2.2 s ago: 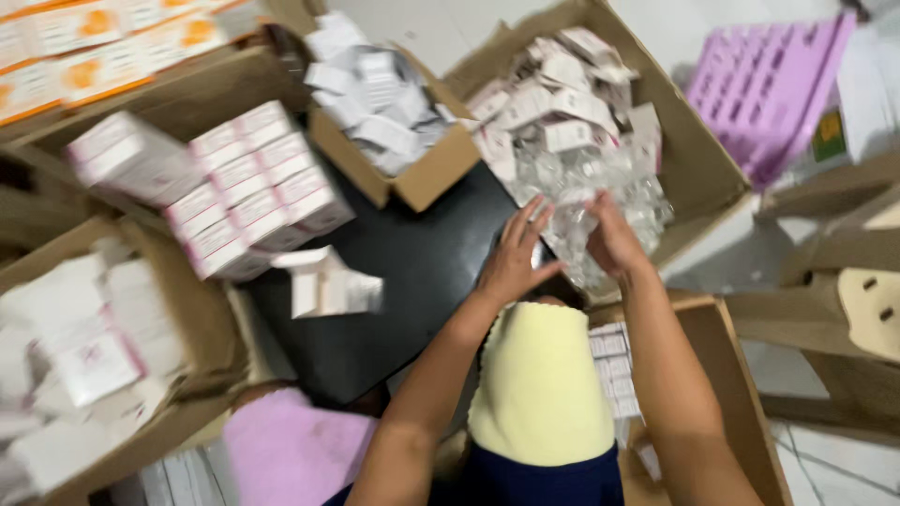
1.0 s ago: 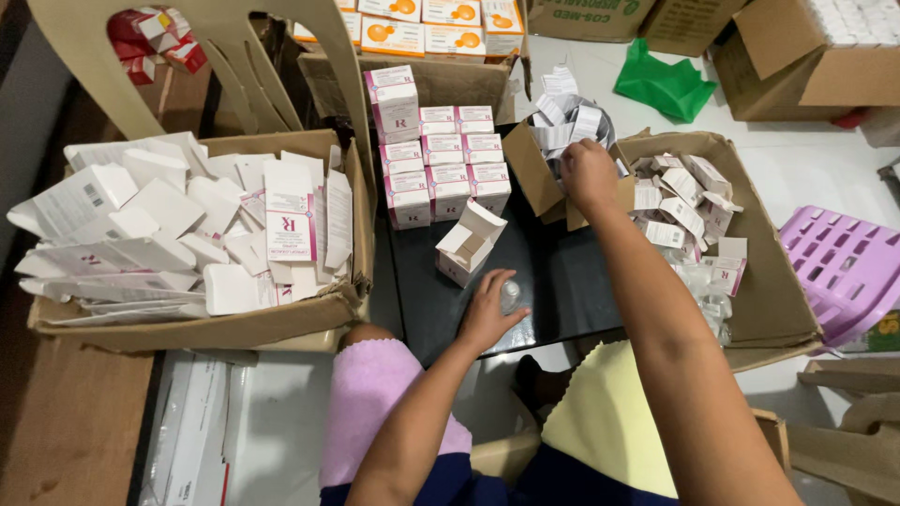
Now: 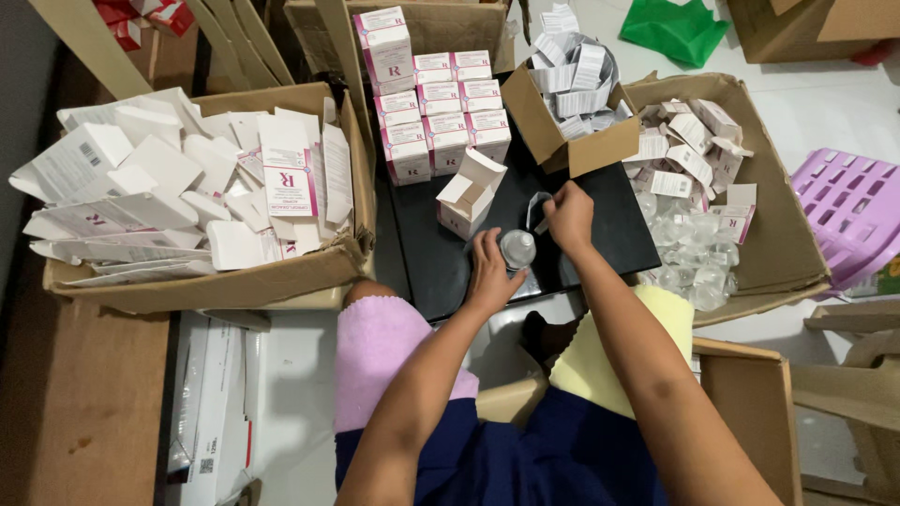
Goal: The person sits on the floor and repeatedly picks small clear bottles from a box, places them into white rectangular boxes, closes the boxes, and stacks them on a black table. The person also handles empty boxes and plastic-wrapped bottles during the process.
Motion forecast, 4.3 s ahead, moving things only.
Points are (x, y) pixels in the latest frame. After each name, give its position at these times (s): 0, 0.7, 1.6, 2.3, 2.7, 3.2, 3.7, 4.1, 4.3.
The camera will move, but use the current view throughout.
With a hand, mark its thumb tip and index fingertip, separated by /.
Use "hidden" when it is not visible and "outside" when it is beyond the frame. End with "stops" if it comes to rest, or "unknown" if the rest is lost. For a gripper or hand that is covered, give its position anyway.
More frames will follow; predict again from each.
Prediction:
small clear plastic bottle: (516, 250) (515, 248) (517, 248) (519, 238) (516, 235) (515, 237) (518, 233) (521, 232) (507, 227)
folded white paper leaflet: (537, 212) (542, 244) (537, 254) (504, 259) hidden hidden hidden hidden hidden
left hand: (525, 272)/(496, 228) (522, 270)/(504, 228) (522, 270)/(503, 224) (510, 263)/(494, 240) (510, 264)/(496, 237) (518, 257)/(497, 228) (520, 250)/(502, 228) (515, 248)/(503, 227) (503, 237)/(490, 214)
right hand: (548, 202)/(558, 202) (558, 232)/(559, 221) (529, 266)/(535, 245) (506, 262)/(542, 224) (510, 258)/(537, 222) (538, 245)/(539, 242) (518, 252)/(536, 243) (517, 253)/(542, 224) (515, 251)/(532, 228)

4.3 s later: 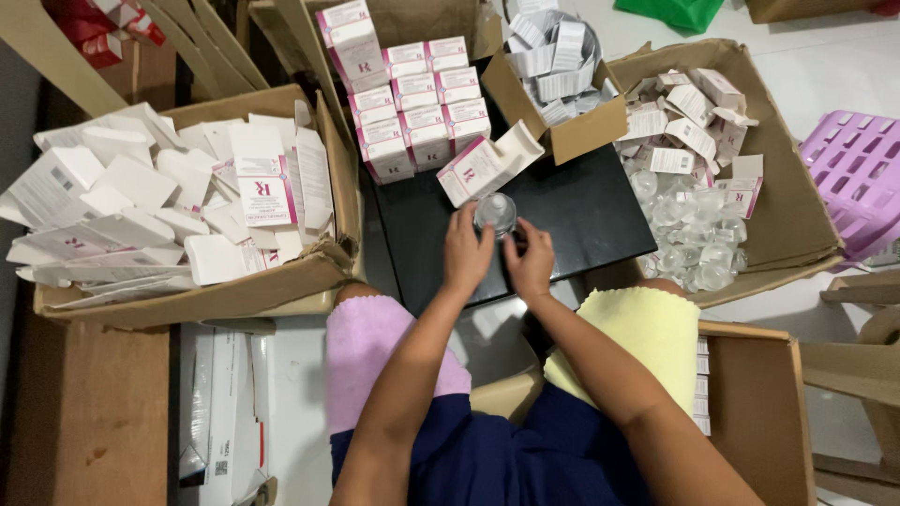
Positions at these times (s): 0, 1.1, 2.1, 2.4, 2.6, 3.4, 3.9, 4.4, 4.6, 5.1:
small clear plastic bottle: (495, 215) (496, 222) (527, 200) (521, 205) (519, 216) (498, 233) (488, 243) (484, 242) (487, 240) (492, 235)
white and pink Rx carton: (478, 169) (478, 169) (479, 210) (484, 231) (485, 226) (483, 238) (485, 247) (484, 247) (486, 245) (485, 240)
left hand: (491, 226)/(475, 203) (483, 227)/(476, 214) (487, 234)/(480, 214) (491, 256)/(496, 245) (485, 255)/(478, 220) (476, 262)/(473, 206) (475, 266)/(475, 212) (476, 265)/(471, 209) (476, 265)/(472, 210) (475, 264)/(478, 211)
right hand: (505, 239)/(521, 214) (490, 243)/(514, 212) (519, 226)/(523, 198) (517, 234)/(527, 195) (522, 245)/(527, 202) (519, 253)/(510, 206) (503, 264)/(496, 220) (488, 268)/(490, 216) (487, 267)/(494, 216) (493, 263)/(495, 215)

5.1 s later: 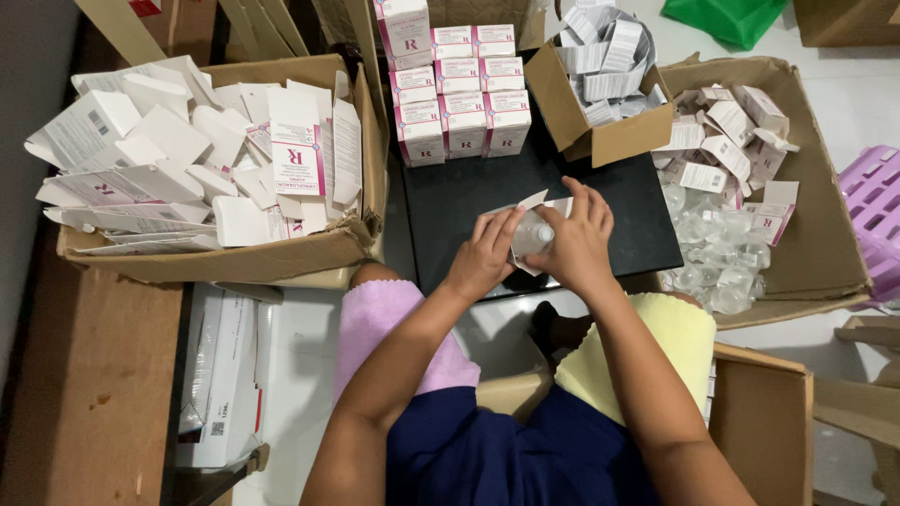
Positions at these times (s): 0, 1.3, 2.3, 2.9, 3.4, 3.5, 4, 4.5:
white and pink Rx carton: (527, 239) (526, 218) (512, 222) (486, 26) (456, 37) (454, 38) (453, 15) (453, 15)
left hand: (510, 262)/(522, 209) (520, 231)/(506, 207) (507, 244)/(494, 196) (477, 196)/(453, 161) (472, 200)/(451, 168) (472, 202)/(452, 170) (426, 172)/(404, 146) (462, 177)/(449, 150)
right hand: (529, 263)/(537, 215) (573, 205)/(573, 194) (501, 253)/(511, 231) (503, 51)/(504, 1) (472, 59)/(465, 16) (469, 61)/(461, 17) (417, 84)/(413, 57) (461, 183)/(453, 165)

